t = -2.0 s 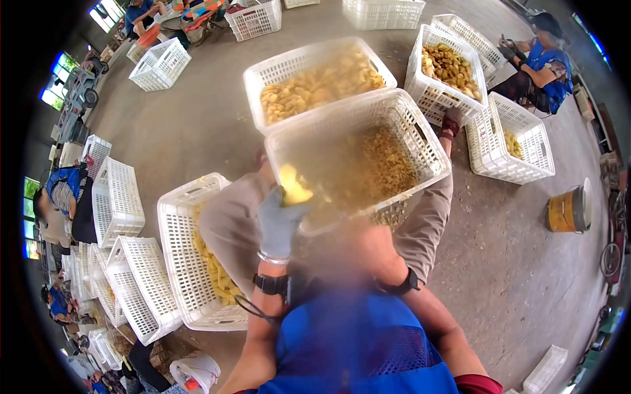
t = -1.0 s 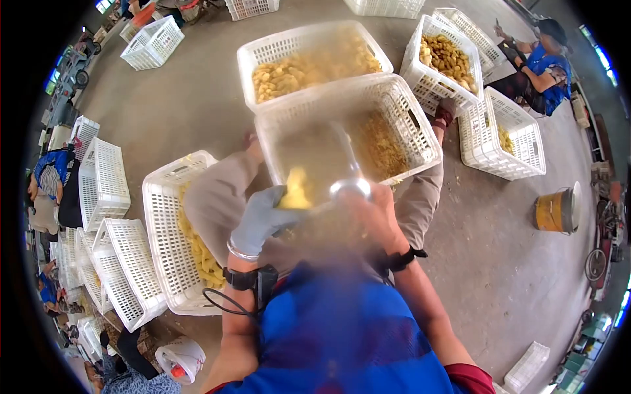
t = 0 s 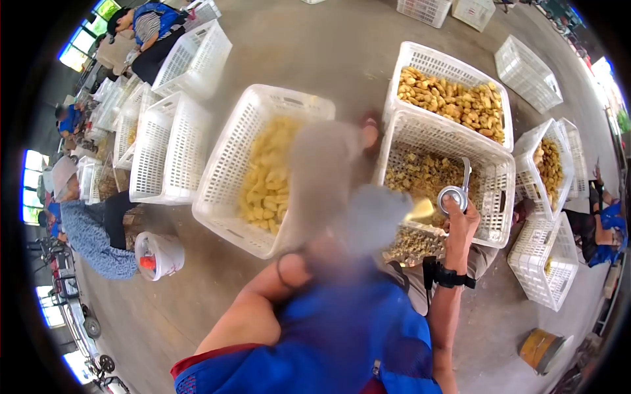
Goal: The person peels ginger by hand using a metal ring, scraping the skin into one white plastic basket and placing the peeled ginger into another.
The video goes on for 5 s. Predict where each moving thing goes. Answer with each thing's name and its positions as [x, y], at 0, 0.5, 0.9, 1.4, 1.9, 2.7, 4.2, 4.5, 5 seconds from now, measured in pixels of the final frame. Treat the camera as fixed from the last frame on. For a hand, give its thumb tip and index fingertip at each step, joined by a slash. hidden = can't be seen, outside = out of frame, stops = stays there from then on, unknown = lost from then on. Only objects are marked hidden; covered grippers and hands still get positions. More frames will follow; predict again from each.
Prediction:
metal ring peeler with blade: [453, 198] [426, 205] [418, 194] [413, 182] [409, 198] [448, 250] [465, 227] [447, 231] [466, 228]
large branched ginger piece: [420, 209] [371, 183] [313, 140] [309, 168] [343, 184] [426, 237] [439, 224] [435, 226] [434, 233]
left hand: [392, 216]/[401, 204] [366, 203]/[372, 181] [298, 150]/[320, 136] [298, 176]/[320, 168] [331, 214]/[344, 197] [422, 258]/[425, 246] [436, 227]/[435, 223] [432, 233]/[431, 228] [429, 224]/[433, 230]
right hand: [447, 197]/[445, 200] [424, 204]/[422, 206] [417, 189]/[421, 196] [408, 178]/[412, 182] [402, 196]/[403, 194] [440, 252]/[441, 242] [465, 224]/[466, 218] [453, 229]/[454, 223] [474, 223]/[475, 217]

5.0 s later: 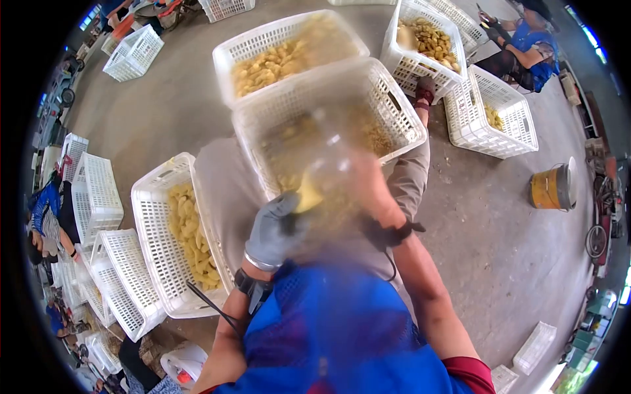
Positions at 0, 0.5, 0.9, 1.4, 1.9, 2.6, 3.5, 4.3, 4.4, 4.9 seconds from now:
metal ring peeler with blade: [330, 165] [347, 157] [326, 167] [333, 152] [338, 156] [324, 169] [323, 173] [352, 153] [349, 159] [324, 173]
large branched ginger piece: [307, 194] [319, 197] [311, 205] [288, 188] [292, 200] [294, 196] [294, 196] [289, 191] [291, 192] [299, 197]
left hand: [290, 193]/[307, 192] [317, 222]/[313, 196] [310, 212]/[314, 201] [302, 213]/[310, 200] [302, 210]/[313, 201] [311, 209]/[320, 201] [310, 213]/[321, 203] [285, 197]/[311, 198] [295, 208]/[311, 202] [312, 220]/[312, 196]
right hand: [333, 155]/[335, 147] [345, 157]/[331, 160] [323, 164]/[320, 168] [323, 153]/[321, 150] [323, 167]/[328, 153] [312, 175]/[315, 164] [314, 177]/[317, 164] [336, 158]/[337, 148] [332, 165]/[334, 150] [312, 179]/[313, 172]

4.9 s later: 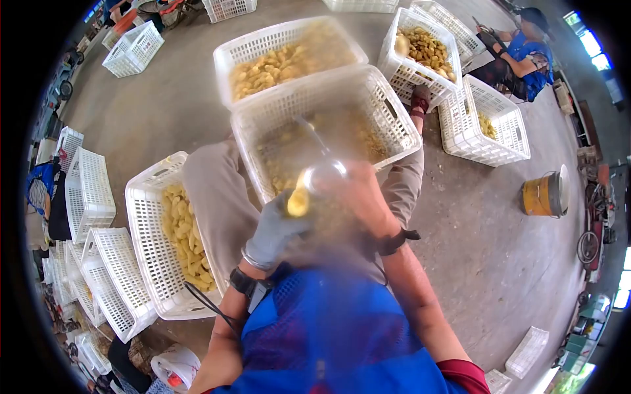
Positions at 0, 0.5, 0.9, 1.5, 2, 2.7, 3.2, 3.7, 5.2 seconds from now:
metal ring peeler with blade: [325, 174] [343, 157] [342, 160] [341, 154] [344, 160] [343, 156] [340, 146] [344, 145] [378, 89]
large branched ginger piece: [299, 198] [232, 182] hidden hidden hidden hidden hidden hidden hidden
left hand: [312, 221]/[311, 198] [245, 209]/[241, 192] [152, 198]/[135, 182] [237, 83]/[235, 80] [275, 76]/[282, 63] [279, 84]/[290, 76] [282, 73]/[283, 62] [313, 152]/[318, 152] [310, 83]/[320, 79]
right hand: [314, 180]/[314, 174] [335, 162]/[336, 152] [337, 161]/[337, 160] [335, 163]/[336, 154] [339, 172]/[340, 166] [336, 169]/[337, 161] [332, 156]/[334, 151] [335, 161]/[335, 157] [371, 89]/[368, 88]

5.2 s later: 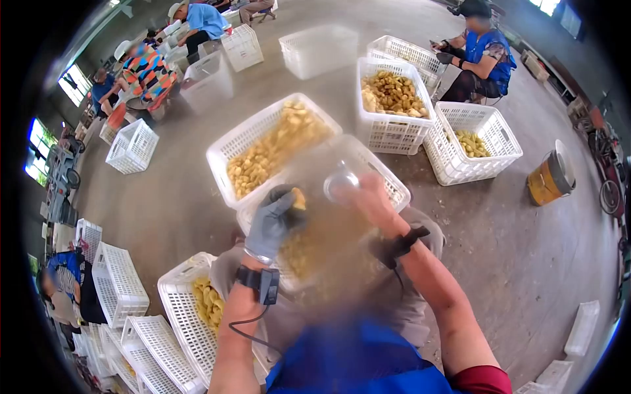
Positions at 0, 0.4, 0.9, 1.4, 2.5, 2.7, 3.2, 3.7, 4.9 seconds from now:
metal ring peeler with blade: [341, 185] [316, 160] [306, 173] [311, 171] [413, 147] [437, 170] [366, 149] [314, 167] [333, 169]
small ginger piece: [298, 199] [299, 166] [299, 177] [300, 188] [501, 197] stops
left hand: [287, 194]/[295, 185] [304, 175]/[304, 162] [299, 188]/[298, 185] [297, 194]/[300, 189] [335, 215]/[339, 218] [342, 219]/[345, 222] [262, 181]/[262, 181] [263, 167]/[262, 161] [272, 142]/[276, 145]
right hand: [335, 188]/[333, 185] [311, 164]/[307, 161] [301, 178]/[298, 176] [306, 180]/[303, 173] [408, 145]/[405, 142] [434, 163]/[432, 162] [364, 146]/[362, 147] [310, 166]/[310, 169] [329, 170]/[323, 172]

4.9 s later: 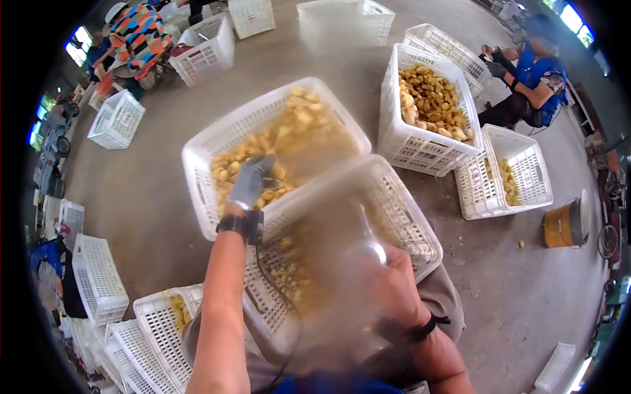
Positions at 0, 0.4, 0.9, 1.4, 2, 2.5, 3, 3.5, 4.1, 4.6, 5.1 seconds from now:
metal ring peeler with blade: [367, 256] [358, 267] [337, 276] [353, 254] [335, 246] [341, 262] [328, 266] [318, 269] [325, 270] [348, 242] [329, 257]
elongated ginger piece: [277, 171] [289, 242] [306, 290] [312, 289] [301, 289] [301, 285] [311, 296] [299, 291] [304, 287] stops
left hand: [269, 157]/[275, 160] [291, 255]/[293, 212] [308, 304]/[312, 273] [315, 309]/[311, 283] [305, 309]/[304, 283] [304, 300]/[306, 277] [313, 314]/[311, 289] [309, 302]/[304, 277] [309, 302]/[307, 279] [305, 298]/[307, 279] [309, 302]/[310, 279]
right hand: [360, 259]/[350, 258] [352, 264]/[344, 263] [325, 283]/[322, 271] [340, 261]/[341, 242] [322, 251]/[327, 237] [325, 267]/[326, 251] [329, 263]/[331, 242] [318, 261]/[321, 244] [319, 270]/[324, 253] [327, 254]/[333, 241] [321, 261]/[324, 246]

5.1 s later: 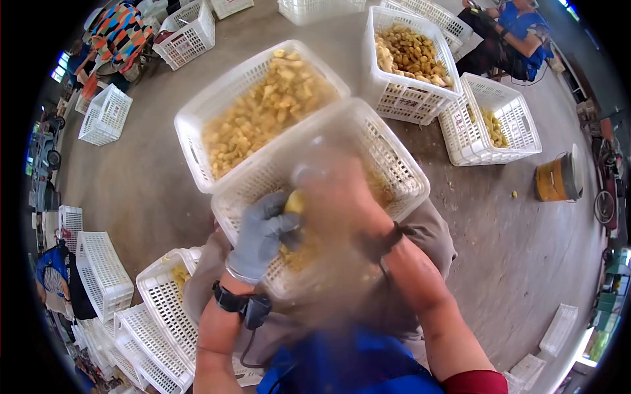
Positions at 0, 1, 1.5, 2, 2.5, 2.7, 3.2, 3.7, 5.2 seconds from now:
metal ring peeler with blade: [312, 172] [318, 172] [310, 175] [329, 171] [334, 165] [327, 167] [334, 168] [321, 171] [315, 184]
elongated ginger piece: [294, 203] [303, 204] [298, 196] [293, 187] [306, 186] [302, 187] [291, 186] [297, 192] hidden
left hand: [295, 215]/[296, 198] [311, 207]/[313, 201] [291, 184]/[298, 194] [285, 184]/[290, 168] [300, 194]/[303, 184] [298, 186]/[303, 181] [284, 193]/[287, 184] [288, 197]/[294, 192] [296, 198]/[296, 171]
right hand: [304, 176]/[306, 163] [308, 171]/[305, 167] [296, 186]/[297, 179] [318, 169]/[308, 176] [325, 171]/[321, 169] [320, 166]/[315, 163] [324, 168]/[325, 159] [315, 173]/[313, 169] [305, 184]/[301, 180]

